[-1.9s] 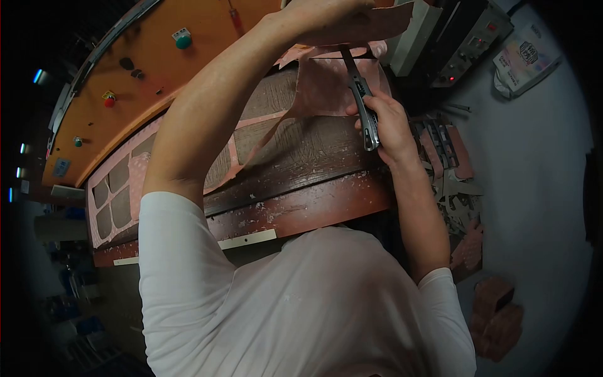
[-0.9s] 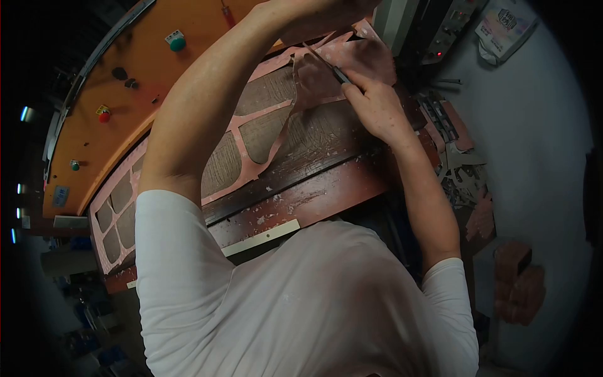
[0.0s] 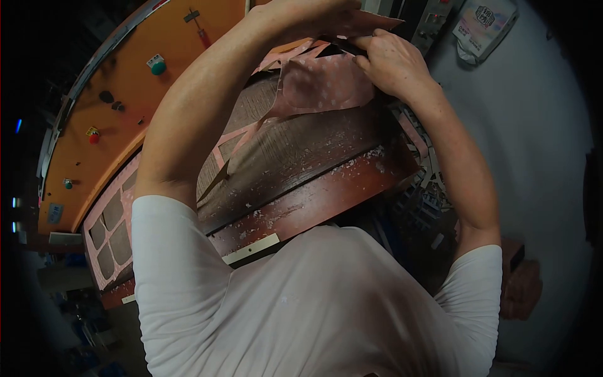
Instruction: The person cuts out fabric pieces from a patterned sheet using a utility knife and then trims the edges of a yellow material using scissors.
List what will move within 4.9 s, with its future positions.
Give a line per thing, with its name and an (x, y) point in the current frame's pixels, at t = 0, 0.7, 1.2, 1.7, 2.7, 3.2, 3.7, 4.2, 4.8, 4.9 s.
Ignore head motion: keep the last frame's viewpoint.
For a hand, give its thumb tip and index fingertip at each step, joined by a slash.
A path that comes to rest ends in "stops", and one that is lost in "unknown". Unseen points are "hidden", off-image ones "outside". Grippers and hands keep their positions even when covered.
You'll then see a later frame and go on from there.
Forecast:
utility knife: (351, 46) (355, 39) (403, 41) (417, 102) (360, 96) (358, 94) (363, 93) (363, 94) (380, 79) (380, 72)
pink patterned fabric piece: (363, 23) (350, 16) (346, 8) (236, 95) (213, 161) (137, 218) (141, 213) (127, 218) (139, 209) (139, 209)
pink fabric piece with yellow back: (325, 84) (325, 84) (325, 84) (325, 84) (325, 84) (325, 84) (325, 84) (325, 84) (333, 63) (340, 63)
left hand: (350, 10)/(347, 1) (350, 1)/outside (351, 1)/outside (223, 81)/(218, 79) (209, 176)/(193, 167) (123, 224)/(118, 219) (125, 225)/(122, 222) (141, 184)/(140, 182) (304, 83)/(293, 70) (307, 84)/(292, 71)
right hand: (361, 58)/(355, 42) (375, 51)/(367, 38) (413, 48)/(411, 39) (424, 109)/(414, 111) (366, 111)/(359, 108) (364, 108)/(361, 112) (366, 103)/(365, 109) (367, 104)/(364, 108) (382, 93)/(376, 90) (383, 84)/(377, 79)

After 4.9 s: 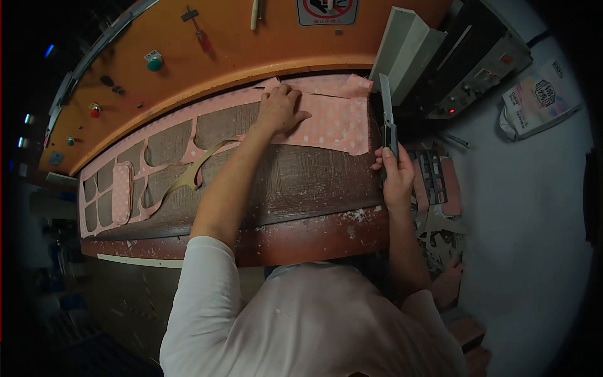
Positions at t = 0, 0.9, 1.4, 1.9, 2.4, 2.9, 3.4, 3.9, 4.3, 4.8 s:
utility knife: (389, 132) (419, 145) (399, 168) (386, 175) (352, 165) (350, 164) (354, 161) (353, 172) stops
pink fabric piece with yellow back: (327, 123) (326, 177) (314, 170) (323, 185) (322, 186) (322, 186) (322, 184) (328, 190) stops
pink patterned sheet with cutouts: (195, 151) (219, 152) (218, 150) (226, 150) stops
left hand: (307, 115)/(298, 94) (329, 172)/(322, 164) (315, 167)/(297, 157) (319, 173)/(306, 178) (315, 173)/(306, 179) (314, 174)/(304, 180) (313, 179)/(299, 187) (318, 181)/(303, 189) stops
right hand: (387, 149)/(383, 138) (423, 166)/(417, 151) (407, 187)/(401, 173) (397, 194)/(396, 173) (369, 184)/(364, 163) (365, 181)/(361, 163) (370, 178)/(365, 159) (369, 189)/(363, 170) stops

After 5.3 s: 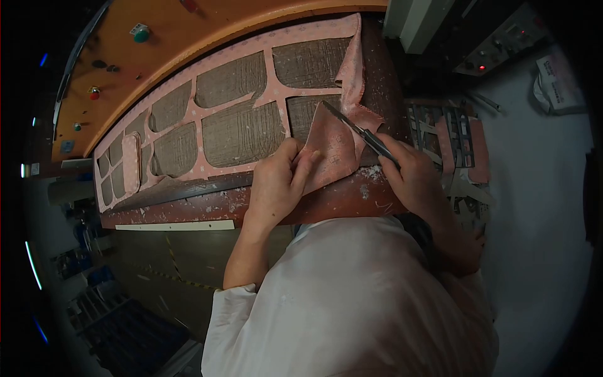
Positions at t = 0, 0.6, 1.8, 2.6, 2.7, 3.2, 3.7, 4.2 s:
utility knife: (366, 137) (370, 141) (322, 179) (287, 180) (283, 179) (351, 175) (344, 170) (280, 179)
pink fabric piece with yellow back: (328, 149) (306, 183) (241, 188) (234, 188) (227, 190) (285, 193) (291, 200) (303, 208)
left hand: (313, 155)/(300, 159) (300, 215)/(291, 211) (238, 214)/(230, 223) (227, 216)/(223, 220) (226, 222)/(219, 223) (285, 242)/(283, 224) (262, 202)/(264, 205) (283, 217)/(286, 227)
right hand: (385, 159)/(380, 136) (386, 163)/(383, 144) (335, 209)/(335, 179) (309, 198)/(303, 182) (306, 197)/(300, 180) (360, 205)/(362, 179) (360, 200)/(355, 172) (306, 173)/(281, 168)

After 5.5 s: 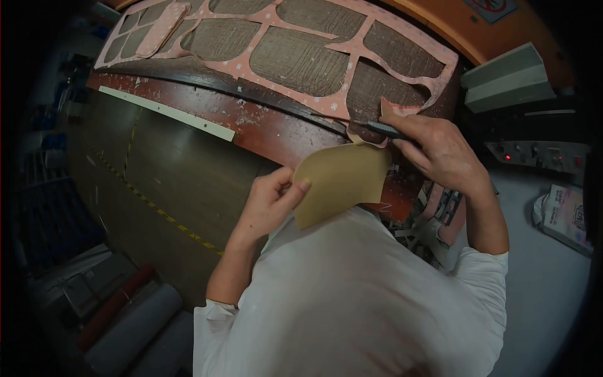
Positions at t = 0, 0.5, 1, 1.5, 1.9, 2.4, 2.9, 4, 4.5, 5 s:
utility knife: (374, 126) (423, 146) (436, 196) (404, 151) (362, 85) (351, 78) (322, 78) (259, 122) (232, 128) (252, 143)
pink fabric piece with yellow back: (341, 181) (344, 165) (372, 171) (274, 68) (271, 64) (270, 67) (250, 77) (173, 118) (191, 148) (200, 147)
left hand: (306, 184)/(300, 191) (350, 209)/(364, 181) (351, 191)/(357, 180) (258, 32)/(258, 46) (252, 42)/(260, 46) (252, 44)/(255, 51) (239, 51)/(231, 65) (162, 129)/(166, 125) (189, 159)/(189, 151) (198, 164)/(197, 157)
right hand: (405, 143)/(389, 121) (429, 172)/(429, 152) (430, 219)/(437, 202) (396, 189)/(405, 158) (365, 119)/(365, 89) (358, 111)/(356, 81) (333, 108)/(336, 100) (272, 158)/(274, 125) (258, 161)/(248, 132) (267, 170)/(267, 147)

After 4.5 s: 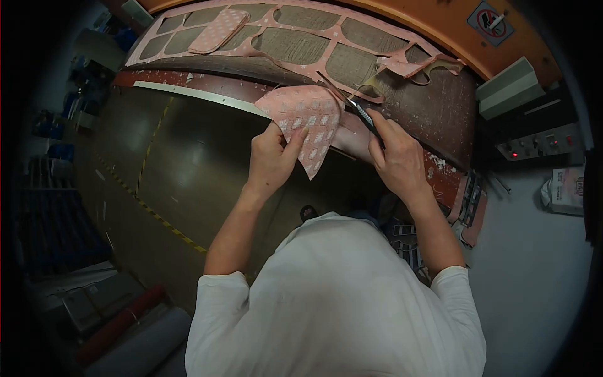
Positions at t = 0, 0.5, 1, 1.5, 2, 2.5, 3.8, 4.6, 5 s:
utility knife: (355, 107) (357, 128) (377, 176) (382, 166) (395, 162) (410, 110) (397, 63) stops
pink fabric piece with yellow back: (305, 123) (309, 125) (299, 138) (282, 146) (307, 129) (383, 158) (227, 82) (243, 60) (246, 61)
left hand: (304, 131)/(299, 126) (306, 140)/(302, 135) (285, 137)/(286, 131) (269, 143)/(273, 134) (298, 131)/(301, 123) (361, 167)/(373, 160) (218, 78)/(223, 69) (230, 62)/(236, 56) (232, 65)/(236, 61)
right hand: (375, 137)/(372, 112) (370, 151)/(370, 132) (384, 197)/(388, 178) (378, 186)/(384, 166) (392, 178)/(390, 164) (421, 131)/(402, 124) (400, 77)/(414, 69) unknown

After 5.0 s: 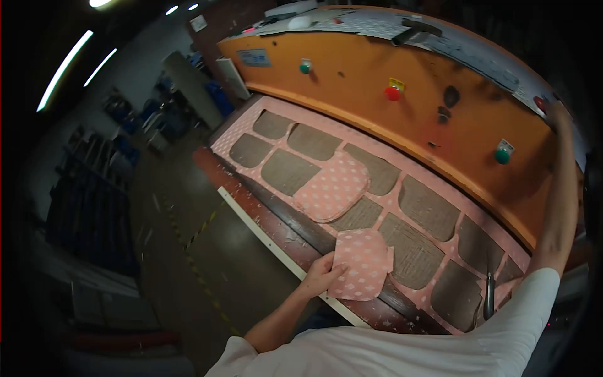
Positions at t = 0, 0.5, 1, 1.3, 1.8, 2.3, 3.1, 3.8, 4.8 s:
red and green handled scissors: (544, 104) (559, 86) (494, 282) (422, 317) (401, 296) (384, 281) (374, 305) (372, 310) (378, 313)
pink fabric piece with yellow back: (361, 264) (359, 265) (363, 260) (372, 292) (350, 271) (334, 248) (353, 237) (355, 247) (360, 256)
left hand: (346, 265)/(349, 256) (349, 272)/(351, 251) (351, 270)/(359, 262) (354, 279)/(361, 287) (338, 253)/(340, 231) (318, 252)/(332, 243) (334, 251)/(344, 241) (336, 259)/(345, 249) (340, 266)/(352, 259)
right hand: (535, 98)/(542, 109) (551, 95)/(557, 96) (489, 281)/(502, 256) (430, 326)/(417, 295) (377, 296)/(395, 279) (362, 285)/(380, 265) (349, 323)/(377, 290) (346, 328)/(369, 302) (349, 322)/(378, 295)

